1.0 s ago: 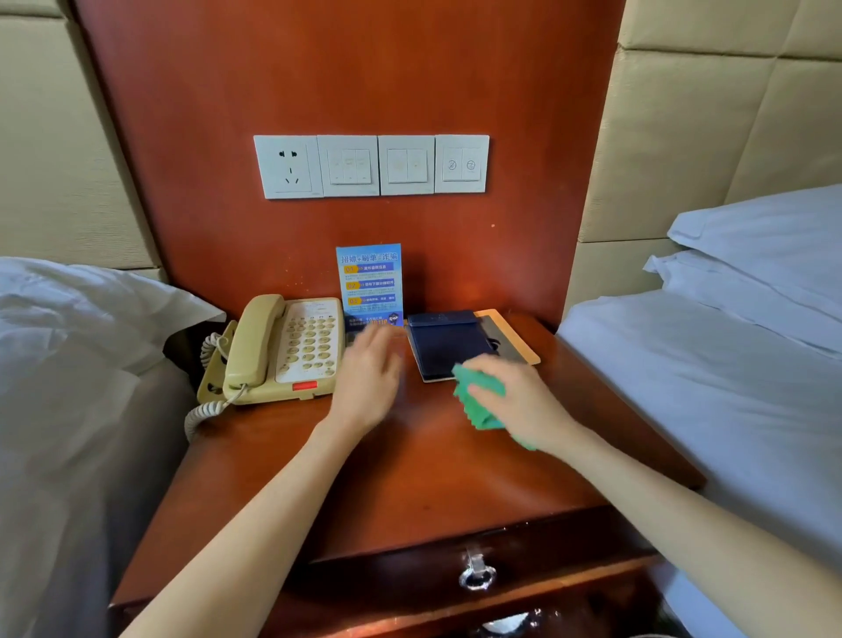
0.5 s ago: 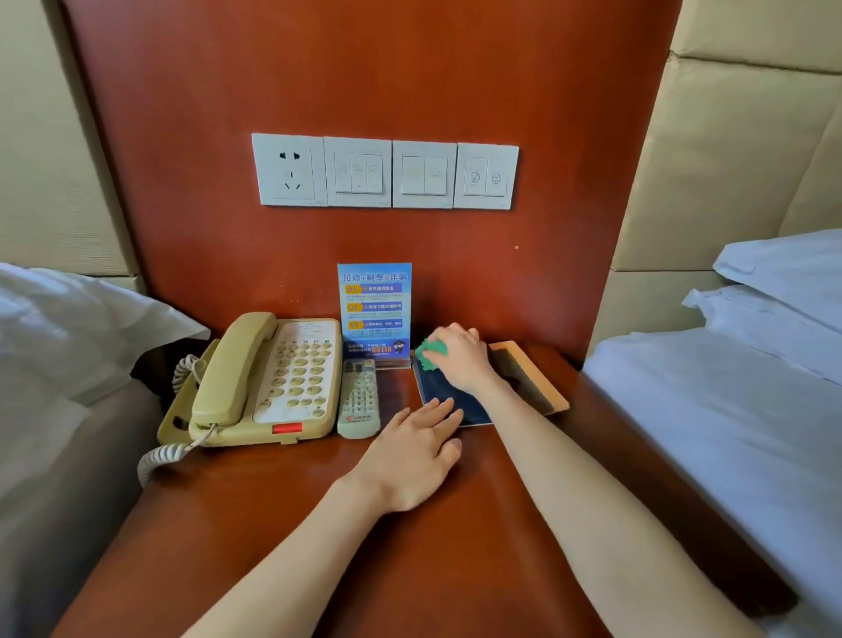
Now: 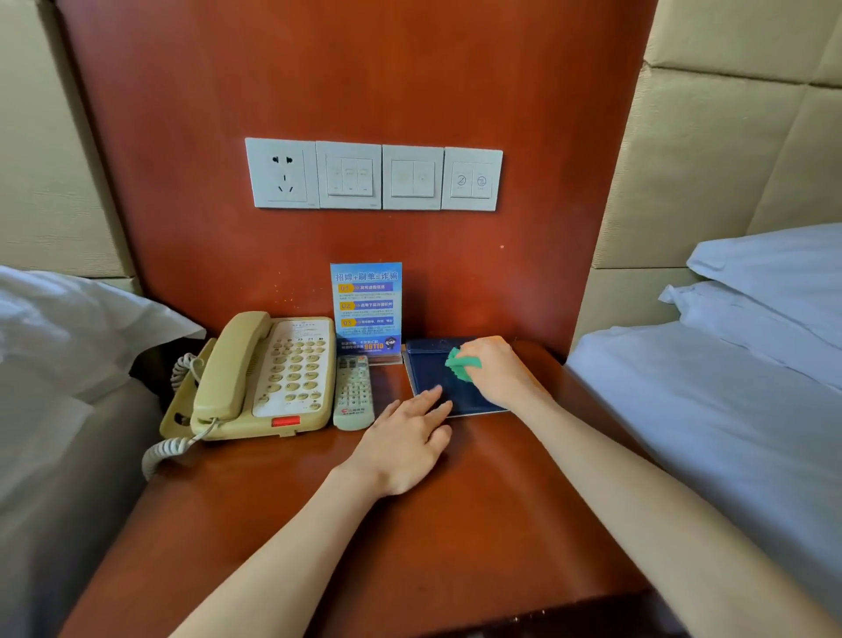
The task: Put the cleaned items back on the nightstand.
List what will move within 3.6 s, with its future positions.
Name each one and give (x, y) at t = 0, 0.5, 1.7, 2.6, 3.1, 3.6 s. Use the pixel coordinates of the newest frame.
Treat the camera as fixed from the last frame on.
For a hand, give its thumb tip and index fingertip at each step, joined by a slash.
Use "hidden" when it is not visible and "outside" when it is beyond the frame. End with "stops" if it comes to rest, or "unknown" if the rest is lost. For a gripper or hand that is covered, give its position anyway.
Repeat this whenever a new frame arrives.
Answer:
green cleaning cloth: (462, 363) (535, 430) (612, 547) outside outside outside
left hand: (445, 420)/(453, 391) (310, 383)/(333, 373) (297, 507)/(325, 516) outside outside outside
right hand: (468, 364)/(466, 342) (507, 430)/(517, 405) (607, 552)/(590, 514) outside outside outside

